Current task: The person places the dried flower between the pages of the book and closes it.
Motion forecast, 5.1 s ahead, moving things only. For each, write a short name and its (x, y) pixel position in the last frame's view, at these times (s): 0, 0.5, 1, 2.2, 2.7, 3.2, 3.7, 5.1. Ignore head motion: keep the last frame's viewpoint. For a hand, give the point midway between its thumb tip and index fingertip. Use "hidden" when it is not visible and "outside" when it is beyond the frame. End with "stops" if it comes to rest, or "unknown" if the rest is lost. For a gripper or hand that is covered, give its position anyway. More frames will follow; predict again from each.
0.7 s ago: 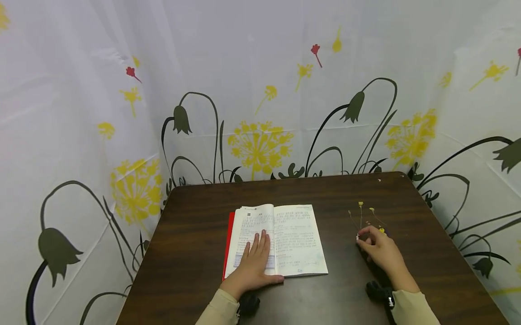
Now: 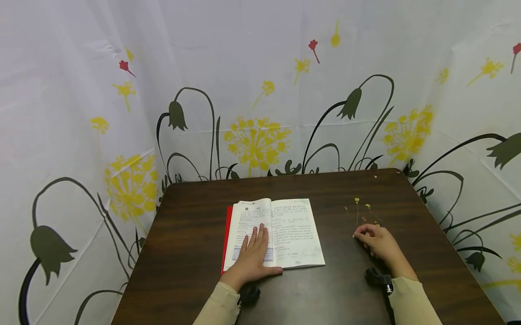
tiny pale dried flower: (354, 236) (353, 235) (287, 224) (277, 230) (277, 230) (277, 230) (277, 230) hidden
right hand: (343, 233) (341, 231) (279, 224) (282, 235) (300, 247) (299, 246) (299, 243) (268, 255)

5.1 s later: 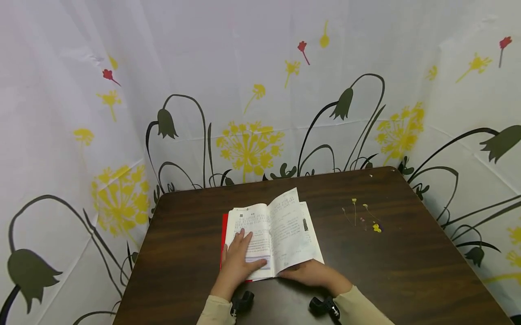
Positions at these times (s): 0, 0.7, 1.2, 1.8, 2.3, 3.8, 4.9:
right hand: (266, 263) (260, 265) (259, 266) (265, 263) (266, 266) (342, 227) (341, 229)

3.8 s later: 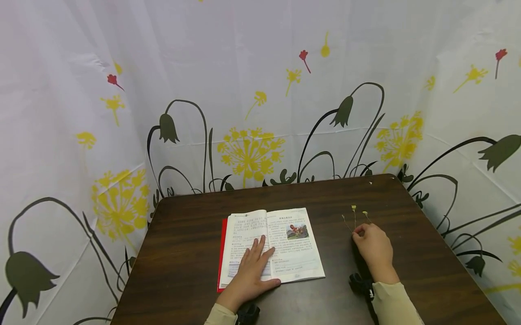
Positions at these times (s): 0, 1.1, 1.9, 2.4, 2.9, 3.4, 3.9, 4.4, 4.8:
thin dried stem with small bud: (346, 223) (344, 223) (306, 231) (278, 242) (277, 242) (275, 242) (274, 246) stops
right hand: (342, 233) (341, 236) (302, 237) (273, 247) (272, 249) (270, 250) (271, 252) (290, 252) (298, 258)

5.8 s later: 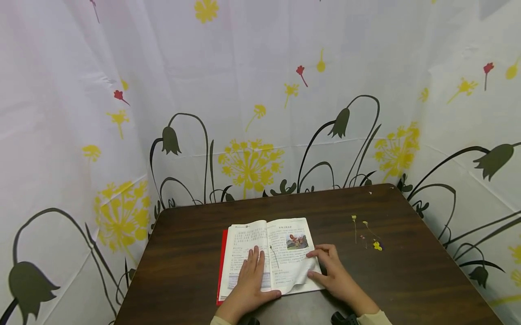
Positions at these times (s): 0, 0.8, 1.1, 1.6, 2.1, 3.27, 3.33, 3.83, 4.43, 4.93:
right hand: (296, 264) (298, 256) (297, 247) (291, 252) (276, 271) (266, 286) (266, 287) (265, 288) (269, 278) (269, 281)

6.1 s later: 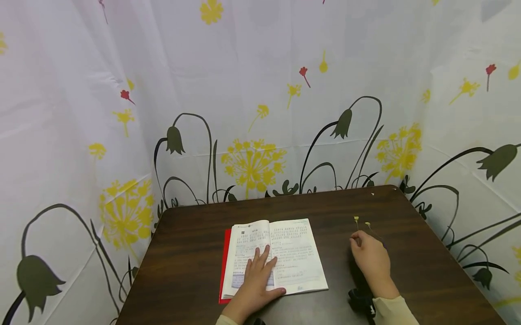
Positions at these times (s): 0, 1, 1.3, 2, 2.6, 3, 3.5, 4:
long-stemmed yellow dried flower: (357, 227) (345, 234) (346, 234) (335, 241) (301, 238) (278, 250) (282, 245) (275, 251)
right hand: (337, 237) (346, 245) (346, 248) (336, 251) (297, 254) (278, 262) (278, 259) (283, 258)

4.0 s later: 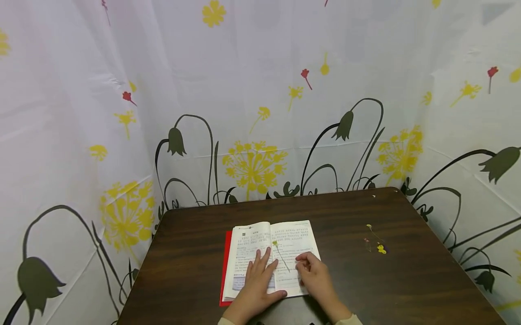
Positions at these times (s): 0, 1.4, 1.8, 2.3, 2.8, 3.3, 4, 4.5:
left hand: (272, 274) (275, 277) (274, 276) (274, 276) (274, 276) (272, 273) (244, 258) (232, 247)
right hand: (284, 260) (299, 275) (300, 273) (295, 264) (299, 254) (288, 267) (274, 283) (270, 293)

